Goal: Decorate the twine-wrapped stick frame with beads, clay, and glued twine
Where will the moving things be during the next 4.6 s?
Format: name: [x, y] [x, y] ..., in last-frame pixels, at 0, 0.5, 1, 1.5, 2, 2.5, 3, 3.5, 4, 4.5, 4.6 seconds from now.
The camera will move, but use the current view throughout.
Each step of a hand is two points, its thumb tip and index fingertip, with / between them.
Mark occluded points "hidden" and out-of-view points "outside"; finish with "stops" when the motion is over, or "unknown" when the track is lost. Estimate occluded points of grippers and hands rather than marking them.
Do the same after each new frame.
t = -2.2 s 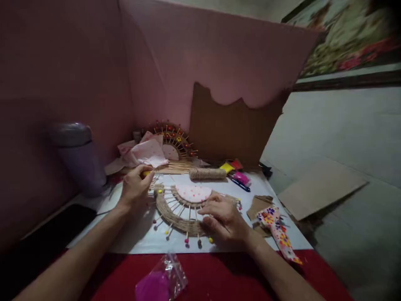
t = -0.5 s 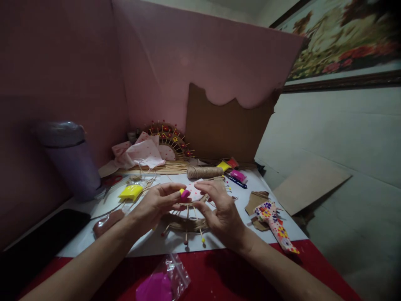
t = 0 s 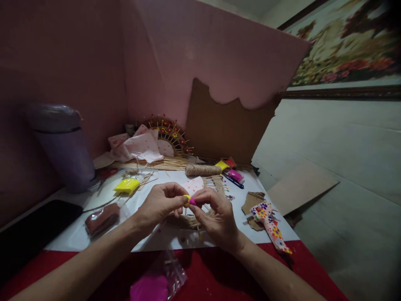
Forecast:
small yellow clay lump: [187, 198] [184, 199] [191, 206] [184, 202] [185, 205] [187, 206] hidden hidden hidden [169, 184] hidden
small magenta clay lump: [192, 201] [194, 201] [198, 208] [198, 205] [198, 208] [202, 204] [206, 201] [212, 200] [209, 199] [206, 198] [208, 193]
left hand: [192, 198]/[188, 200] [195, 204]/[191, 200] [195, 205]/[190, 205] [193, 206]/[188, 205] [197, 208]/[192, 207] [189, 204]/[186, 203] [189, 198]/[188, 195] [186, 191]/[186, 188] [185, 191]/[185, 192] [174, 176]/[174, 178] [171, 172]/[170, 175]
right hand: [193, 207]/[195, 206] [194, 213]/[196, 195] [194, 213]/[192, 209] [196, 209]/[199, 201] [194, 212]/[193, 206] [209, 193]/[211, 199] [210, 189]/[202, 198] [212, 186]/[203, 194] [209, 191]/[204, 195] [206, 193]/[208, 195] [207, 192]/[207, 193]

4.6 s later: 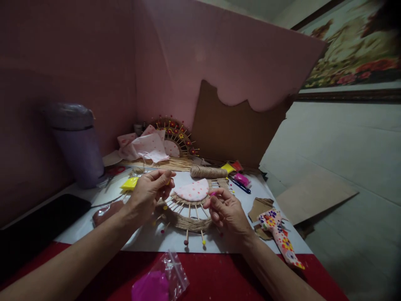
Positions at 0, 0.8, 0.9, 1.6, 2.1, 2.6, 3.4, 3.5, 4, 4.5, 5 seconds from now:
small magenta clay lump: [213, 196] [212, 196] [214, 199] [204, 205] [196, 209] [199, 209] [195, 207] [194, 204] [191, 208] [190, 201] [186, 206]
left hand: [176, 172]/[175, 175] [164, 172]/[167, 168] [165, 170]/[166, 167] [206, 213]/[199, 212] [199, 196]/[197, 202] [201, 203]/[198, 194] [203, 207]/[196, 210] [203, 207]/[196, 212] [202, 211]/[191, 216] [191, 198]/[195, 196] [189, 196]/[194, 209]
right hand: [212, 194]/[212, 195] [212, 196]/[208, 193] [208, 198]/[208, 195] [198, 219]/[197, 213] [202, 215]/[198, 210] [205, 214]/[201, 209] [202, 216]/[200, 208] [201, 216]/[198, 210] [198, 220]/[193, 217] [208, 198]/[204, 193] [200, 208]/[198, 201]

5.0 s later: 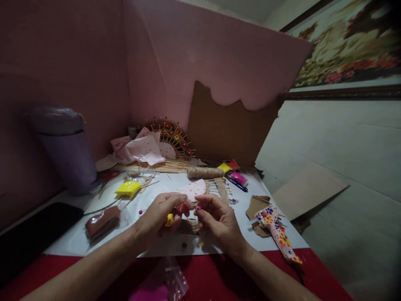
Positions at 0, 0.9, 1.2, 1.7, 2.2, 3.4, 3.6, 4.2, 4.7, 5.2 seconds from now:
tiny magenta clay bead: hidden hidden hidden [204, 202] [204, 205] [210, 201] hidden hidden hidden [194, 211]
left hand: [186, 198]/[192, 211] [199, 215]/[194, 213] [195, 220]/[191, 216] [188, 202]/[192, 204] [194, 199]/[191, 210] [193, 199]/[185, 210] [193, 199]/[185, 211] [194, 199]/[185, 211] [182, 186]/[175, 194] [163, 187]/[157, 193]
right hand: [198, 210]/[195, 203] [198, 216]/[192, 215] [198, 221]/[192, 222] [209, 197]/[208, 201] [204, 198]/[201, 204] [212, 191]/[208, 201] [208, 201]/[209, 199] [210, 200]/[211, 205] [206, 202]/[206, 200] [194, 206]/[198, 208]

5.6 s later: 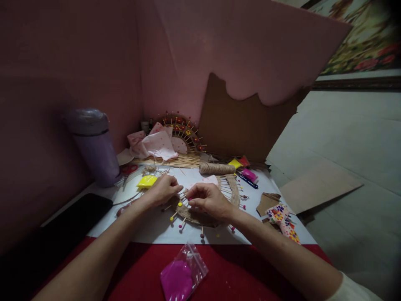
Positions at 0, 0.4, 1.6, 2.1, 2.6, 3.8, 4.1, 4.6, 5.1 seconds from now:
tiny magenta clay bead: [189, 206] [185, 204] hidden hidden hidden [183, 204] [182, 202] hidden hidden
right hand: [189, 204]/[188, 200] [189, 203]/[184, 202] [187, 202]/[181, 205] [192, 201]/[179, 200] [190, 208]/[181, 210] [191, 205]/[185, 203] [184, 205]/[185, 206] [186, 206]/[185, 206] [188, 205]/[181, 206]

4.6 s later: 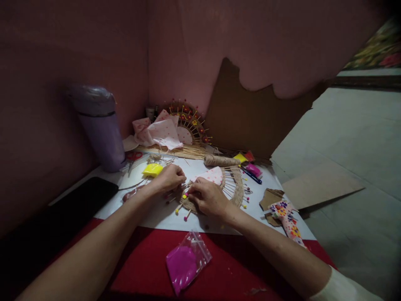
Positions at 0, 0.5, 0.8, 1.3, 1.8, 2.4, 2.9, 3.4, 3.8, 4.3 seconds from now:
small yellow clay lump: hidden hidden hidden [179, 181] [194, 198] [190, 185] hidden hidden hidden hidden
small magenta clay lump: hidden hidden hidden [191, 172] [205, 195] [216, 184] [214, 188] [210, 185] [208, 184] [207, 182]
left hand: [184, 180]/[184, 183] [185, 180]/[184, 182] [186, 180]/[184, 182] [191, 180]/[195, 167] [200, 201]/[217, 186] [206, 177]/[210, 177] [215, 187]/[212, 193] [214, 187]/[209, 189] [213, 188]/[208, 192] [208, 183]/[210, 178]
right hand: [191, 195]/[189, 195] [193, 194]/[185, 195] [192, 194]/[186, 195] [209, 184]/[205, 186] [204, 197]/[201, 194] [217, 184]/[214, 180] [213, 190]/[214, 186] [214, 188]/[212, 188] [214, 192]/[209, 194] [221, 178]/[216, 178]

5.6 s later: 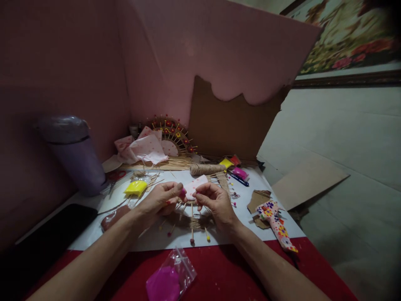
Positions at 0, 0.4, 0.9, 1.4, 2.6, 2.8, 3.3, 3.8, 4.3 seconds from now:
small magenta clay lump: [183, 193] [188, 200] [191, 201] hidden [185, 197] hidden hidden hidden [162, 181]
left hand: [185, 185]/[184, 198] [191, 192]/[190, 199] [195, 201]/[191, 201] [190, 205]/[188, 205] [190, 193]/[187, 199] [188, 189]/[185, 196] [187, 187]/[186, 191] [178, 177]/[176, 181] [173, 182]/[171, 183]
right hand: [195, 195]/[198, 193] [193, 198]/[195, 196] [192, 202]/[191, 202] [193, 205]/[188, 206] [195, 194]/[195, 196] [198, 190]/[196, 191] [203, 185]/[198, 192] [194, 195]/[196, 198] [193, 197]/[191, 196]

